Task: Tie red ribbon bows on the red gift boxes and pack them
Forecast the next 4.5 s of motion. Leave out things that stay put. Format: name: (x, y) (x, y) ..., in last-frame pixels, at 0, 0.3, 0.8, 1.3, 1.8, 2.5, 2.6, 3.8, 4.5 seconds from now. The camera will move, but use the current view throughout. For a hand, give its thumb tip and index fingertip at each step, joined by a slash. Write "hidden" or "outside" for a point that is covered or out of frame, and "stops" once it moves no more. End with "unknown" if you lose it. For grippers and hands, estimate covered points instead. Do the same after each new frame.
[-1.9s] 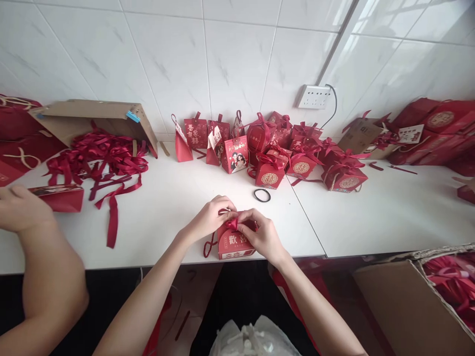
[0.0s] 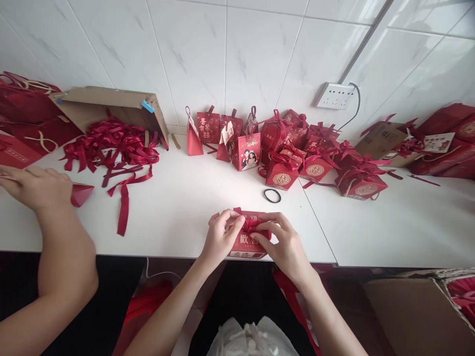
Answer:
left hand: (244, 216)/(243, 225) (242, 218)/(242, 226) (228, 231)/(230, 235) (234, 226)/(228, 241) (238, 229)/(230, 241) (235, 230)/(229, 241) (234, 231)/(231, 241) (246, 233)/(251, 233) (247, 233)/(249, 235)
right hand: (256, 233)/(255, 232) (259, 227)/(254, 232) (270, 230)/(270, 235) (258, 235)/(269, 248) (257, 230)/(268, 243) (269, 206)/(273, 214) (241, 214)/(246, 215) (263, 206)/(266, 208) (239, 201)/(242, 202)

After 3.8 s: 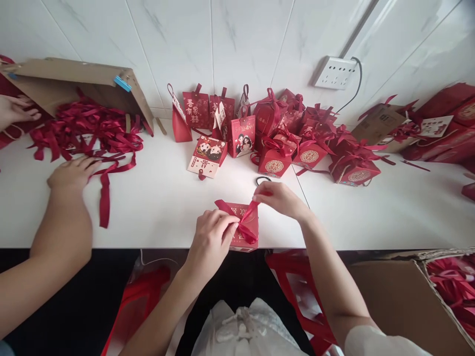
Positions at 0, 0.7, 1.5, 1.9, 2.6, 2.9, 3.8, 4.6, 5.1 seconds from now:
left hand: (234, 224)/(238, 223) (234, 224)/(237, 226) (236, 221)/(243, 218) (236, 221)/(244, 218) (234, 223)/(242, 227) (234, 223)/(243, 228) (232, 233)/(225, 237) (232, 229)/(221, 241) (230, 230)/(215, 235)
right hand: (252, 196)/(256, 198) (226, 190)/(230, 192) (248, 223)/(252, 229) (249, 228)/(248, 230) (253, 225)/(252, 233) (255, 218)/(267, 234) (222, 206)/(227, 204) (255, 227)/(266, 240) (266, 224)/(274, 233)

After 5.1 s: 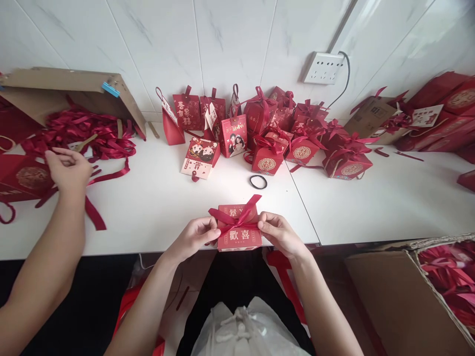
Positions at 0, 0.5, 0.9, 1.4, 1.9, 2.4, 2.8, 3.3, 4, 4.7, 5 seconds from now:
red gift box with gold characters, ribbon bow and cord handle: (239, 227) (239, 227) (239, 227) (230, 210) (237, 216) (238, 216) (238, 216) (241, 217) (240, 215) (238, 219) (239, 219)
left hand: (222, 230)/(208, 236) (219, 230)/(208, 235) (226, 241)/(212, 216) (216, 206)/(215, 196) (228, 203)/(234, 205) (236, 210)/(238, 211) (236, 210)/(236, 212) (239, 211)/(240, 212) (224, 195)/(221, 197) (218, 208)/(216, 222) (219, 209)/(218, 222)
right hand: (257, 223)/(266, 231) (260, 222)/(268, 230) (272, 217)/(261, 202) (270, 202)/(268, 217) (217, 244)/(219, 261) (255, 212)/(262, 226) (259, 218)/(265, 229) (210, 260)/(223, 276) (273, 194)/(275, 213) (255, 201)/(258, 215) (255, 202)/(260, 217)

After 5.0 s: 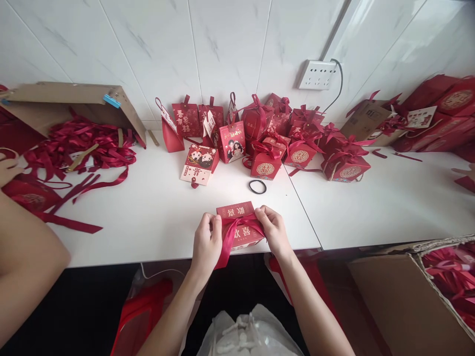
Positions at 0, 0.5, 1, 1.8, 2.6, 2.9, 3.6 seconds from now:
red gift box with gold characters, ribbon bow and cord handle: (239, 225) (237, 227) (240, 229) (238, 229) (243, 222) (259, 225) (326, 213)
left hand: (218, 215)/(218, 229) (231, 214)/(235, 217) (239, 220)/(238, 223) (227, 210)/(219, 222) (233, 228)/(232, 231) (268, 259)/(273, 264) (277, 222)/(276, 212)
right hand: (255, 207)/(260, 222) (258, 230)/(268, 245) (255, 233)/(266, 247) (250, 207)/(261, 221) (245, 244)/(260, 198) (263, 248)/(293, 211) (370, 215)/(327, 206)

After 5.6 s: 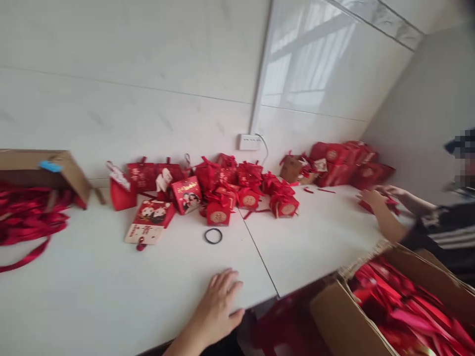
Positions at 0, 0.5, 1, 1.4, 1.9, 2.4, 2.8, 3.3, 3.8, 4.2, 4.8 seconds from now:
red and cream tapered gift box with cartoon couple: (150, 221) (150, 221) (150, 221) (145, 223) (151, 302) (143, 312) (145, 312) (144, 313) (147, 310) stops
left hand: (237, 306)/(243, 286) (245, 306)/(243, 283) (193, 307)/(198, 311) (131, 319)/(144, 323) (130, 300)/(137, 285) (134, 288)/(135, 285) (135, 281)/(137, 277) (134, 292)/(146, 265) (137, 289)/(130, 265) (139, 287)/(139, 277) (139, 290)/(148, 281)

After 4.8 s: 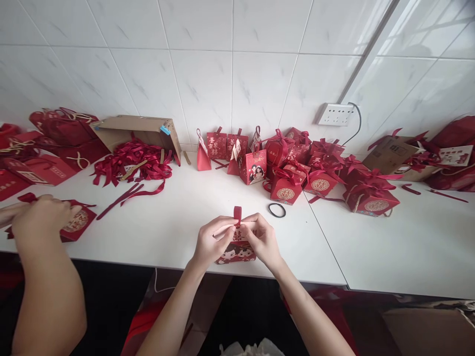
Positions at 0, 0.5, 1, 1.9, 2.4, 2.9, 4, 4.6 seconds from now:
red and cream tapered gift box with cartoon couple: (237, 245) (256, 227) (263, 229) hidden hidden hidden hidden hidden
small red gift box with gold emblem and ribbon bow: (286, 189) (286, 189) (286, 189) (286, 189) (286, 189) (286, 189) (246, 243) (251, 244)
left hand: (234, 228)/(239, 224) (244, 251)/(230, 218) (258, 229)/(248, 214) (290, 260)/(288, 249) (285, 260)/(287, 251) (280, 263)/(289, 256) (222, 236)/(228, 216) (231, 236)/(226, 241)
right hand: (241, 225)/(243, 228) (289, 215)/(288, 210) (283, 233)/(276, 229) unknown

